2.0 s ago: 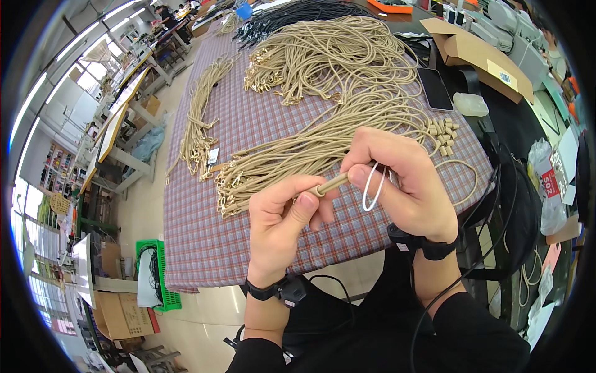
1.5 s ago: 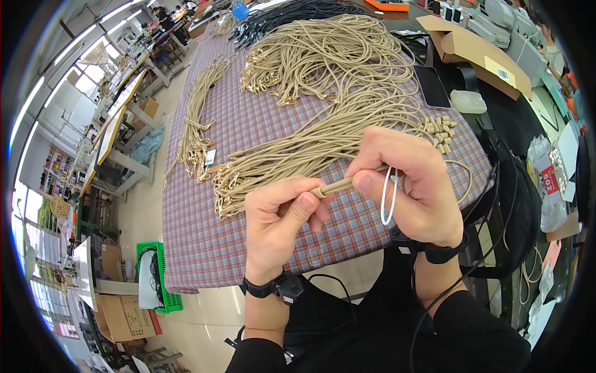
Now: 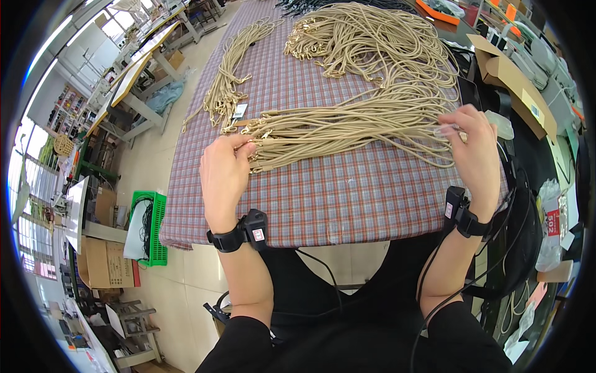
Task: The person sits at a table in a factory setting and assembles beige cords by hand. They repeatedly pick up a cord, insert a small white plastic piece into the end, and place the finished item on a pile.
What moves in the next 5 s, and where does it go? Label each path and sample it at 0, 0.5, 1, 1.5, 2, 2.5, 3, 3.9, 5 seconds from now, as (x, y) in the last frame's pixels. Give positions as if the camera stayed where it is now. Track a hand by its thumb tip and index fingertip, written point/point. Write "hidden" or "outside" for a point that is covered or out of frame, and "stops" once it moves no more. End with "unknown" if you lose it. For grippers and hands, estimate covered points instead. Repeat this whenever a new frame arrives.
white plastic threading strip: (445, 131) (422, 98) (496, 106) (488, 171) (485, 160) (441, 174) (447, 111) (446, 81) (502, 103)
beige cord with gold clasps: hidden hidden hidden (373, 72) (380, 21) (250, 46) (293, 69) (427, 183) (401, 127)
left hand: (247, 144)/(242, 136) (254, 136)/(246, 122) (346, 74)/(342, 68) (375, 68)/(368, 71) (352, 24)/(350, 20) (185, 103)/(184, 93) (260, 104)/(259, 97) (381, 250)/(392, 240) (244, 174)/(250, 169)
right hand: (447, 128)/(449, 118) (435, 112)/(434, 109) (496, 112)/(495, 100) (497, 127)/(489, 117) (505, 136)/(503, 124) (474, 158)/(475, 161) (471, 121)/(467, 127) (446, 97)/(438, 94) (499, 109)/(493, 99)

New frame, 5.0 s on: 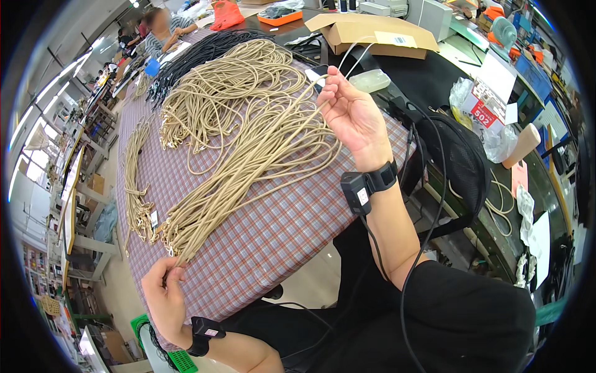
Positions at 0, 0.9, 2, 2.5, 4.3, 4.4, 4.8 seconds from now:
white plastic threading strip: (343, 67) (361, 73) (398, 86) (372, 103) (369, 109) (368, 107) (352, 119)
beige cord with gold clasps: (251, 168) (273, 168) (261, 187) (256, 190) (322, 192) (318, 200) (323, 200)
small beige slider bead: hidden hidden hidden hidden (318, 124) (317, 121) (298, 114)
left hand: (175, 270)/(177, 264) (182, 266)/(182, 261) (166, 267)/(167, 260) (156, 271)/(157, 269) (314, 130)/(312, 128) (313, 126)/(308, 124) (271, 104)/(265, 106)
right hand: (343, 75)/(331, 71) (357, 71)/(350, 70) (414, 77)/(407, 95) (401, 70)/(402, 78) (369, 72)/(358, 82) (364, 72)/(355, 84) (337, 79)/(329, 103)

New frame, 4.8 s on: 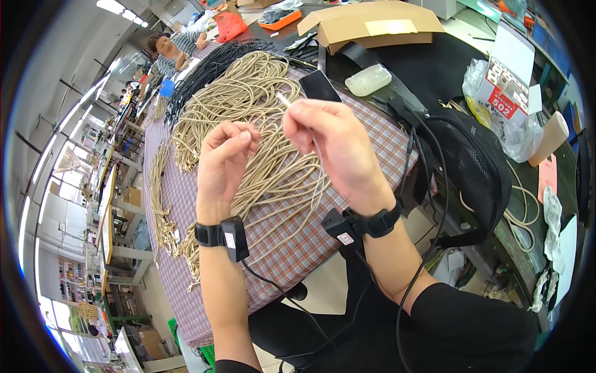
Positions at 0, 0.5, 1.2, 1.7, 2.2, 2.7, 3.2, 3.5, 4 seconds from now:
white plastic threading strip: (315, 149) (235, 152) (237, 147) (233, 148) (240, 148) (285, 222) (238, 144) (209, 156) (196, 156)
beige cord with gold clasps: (284, 240) (254, 254) (257, 257) (258, 258) (260, 260) (258, 258) (263, 256) (254, 242) (248, 234)
small beige slider bead: (282, 137) (222, 141) (225, 141) (222, 139) (235, 144) (245, 148) hidden hidden hidden
left hand: (244, 138)/(239, 141) (206, 139)/(208, 134) (207, 144)/(212, 127) (208, 144)/(209, 126) (228, 147)/(227, 131) (239, 154)/(236, 141) (229, 140)/(232, 142) (149, 143)/(163, 145) (124, 158)/(136, 148)
right hand: (292, 107)/(287, 137) (242, 156)/(251, 184) (242, 154)/(250, 175) (241, 155)/(251, 176) (242, 153)/(250, 173) (244, 135)/(256, 157) (241, 149)/(247, 161) (241, 178)/(247, 177) (252, 183)/(256, 182)

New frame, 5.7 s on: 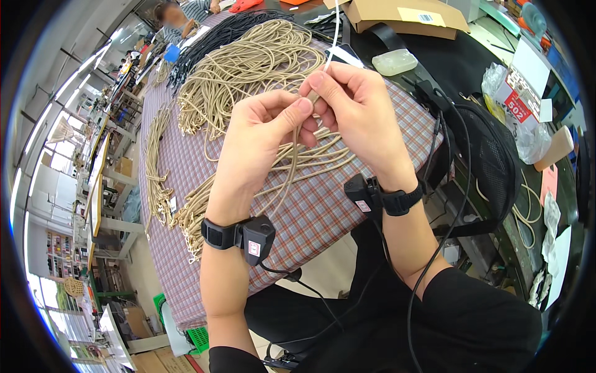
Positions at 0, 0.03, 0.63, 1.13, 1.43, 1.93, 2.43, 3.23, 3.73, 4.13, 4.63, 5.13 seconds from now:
white plastic threading strip: (334, 39) (335, 39) (369, 38) (363, 35) (362, 35) (363, 37) (364, 37) (369, 45) (371, 43) (323, 59) (325, 124) (346, 158)
beige cord with gold clasps: (292, 173) (292, 172) (281, 118) (302, 112) (300, 112) (281, 117) (300, 117) (301, 120) (303, 111) (293, 99) (163, 121) (245, 215)
small beige slider bead: (313, 96) (313, 96) (311, 94) (316, 96) (312, 99) (297, 106) (311, 107) (310, 111) (311, 106) (294, 121) (270, 143) (244, 168)
left hand: (307, 101)/(315, 108) (307, 102)/(314, 108) (317, 104)/(309, 80) (322, 104)/(315, 83) (318, 105)/(311, 86) (309, 105)/(302, 98) (323, 106)/(318, 85) (320, 107)/(316, 103) (319, 107)/(315, 99) (289, 92)/(287, 95) (128, 97)/(140, 91) (226, 173)/(238, 165)
right hand: (313, 78)/(305, 96) (313, 78)/(305, 95) (320, 72)/(318, 85) (320, 72)/(321, 89) (321, 72)/(321, 89) (319, 73)/(322, 90) (322, 73)/(325, 90) (335, 67)/(340, 86) (341, 59)/(345, 81) (311, 107)/(329, 112) (335, 144)/(346, 141) (333, 129)/(344, 125)

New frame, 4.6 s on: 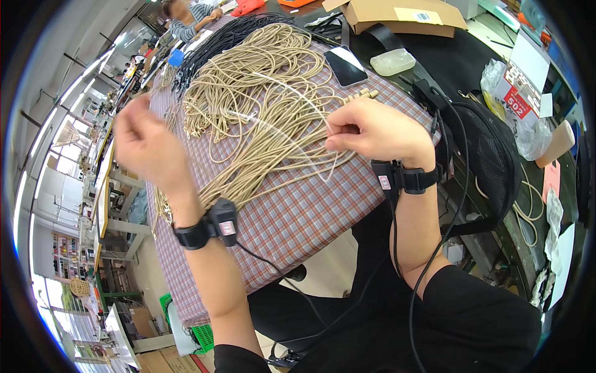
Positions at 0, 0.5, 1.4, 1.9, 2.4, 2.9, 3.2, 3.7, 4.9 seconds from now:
white plastic threading strip: (321, 126) (346, 156) (274, 134) stops
beige cord with gold clasps: (168, 126) (245, 212) (242, 186) (259, 159) (316, 152) (241, 208) (219, 209) (220, 205) (240, 192)
small beige slider bead: (267, 145) (243, 169) hidden hidden hidden hidden (208, 213) (211, 210) (227, 201)
left hand: (134, 104)/(146, 98) (226, 173)/(238, 166) (246, 198)/(237, 178) (246, 197)/(249, 196) (191, 229)/(194, 226) (226, 221)/(219, 204) (207, 216)/(200, 209) (215, 214)/(206, 211) (215, 213)/(211, 208)
right hand: (332, 144)/(343, 142) (329, 130)/(340, 126) (240, 185)/(237, 179) (325, 103)/(353, 105) (462, 60)/(473, 68) (232, 224)/(230, 201) (222, 215)/(220, 208) (226, 209)/(220, 204) (239, 200)/(235, 194)

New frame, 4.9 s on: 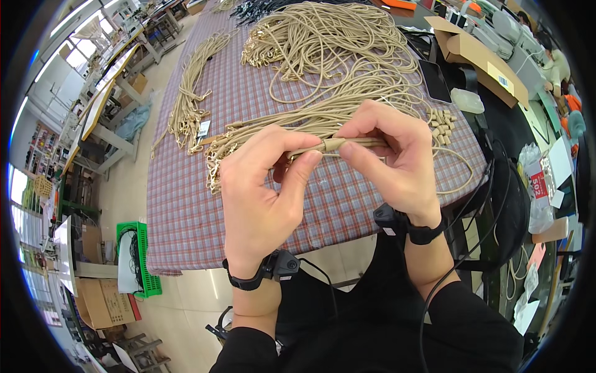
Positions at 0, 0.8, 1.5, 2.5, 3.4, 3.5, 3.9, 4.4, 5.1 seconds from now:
beige cord with gold clasps: (359, 142) (373, 139) (373, 146) (385, 145) (381, 139) (382, 138) (379, 141) (361, 148) (414, 190)
small beige slider bead: (333, 145) (336, 139) (341, 145) (352, 151) (349, 140) (351, 140) (346, 142) (348, 151) hidden
left hand: (308, 152)/(308, 143) (316, 139)/(318, 137) (321, 142)/(327, 139) (334, 160)/(346, 142) (330, 144)/(336, 122) (330, 146)/(335, 123) (330, 155)/(327, 126) (351, 160)/(342, 142) (402, 204)/(404, 181)
right hand: (346, 149)/(345, 141) (346, 141)/(345, 135) (351, 147)/(348, 145) (359, 140)/(356, 155) (364, 145)/(359, 140) (363, 143)/(359, 138) (357, 146)/(349, 134) (362, 153)/(373, 151) (412, 134)/(446, 167)

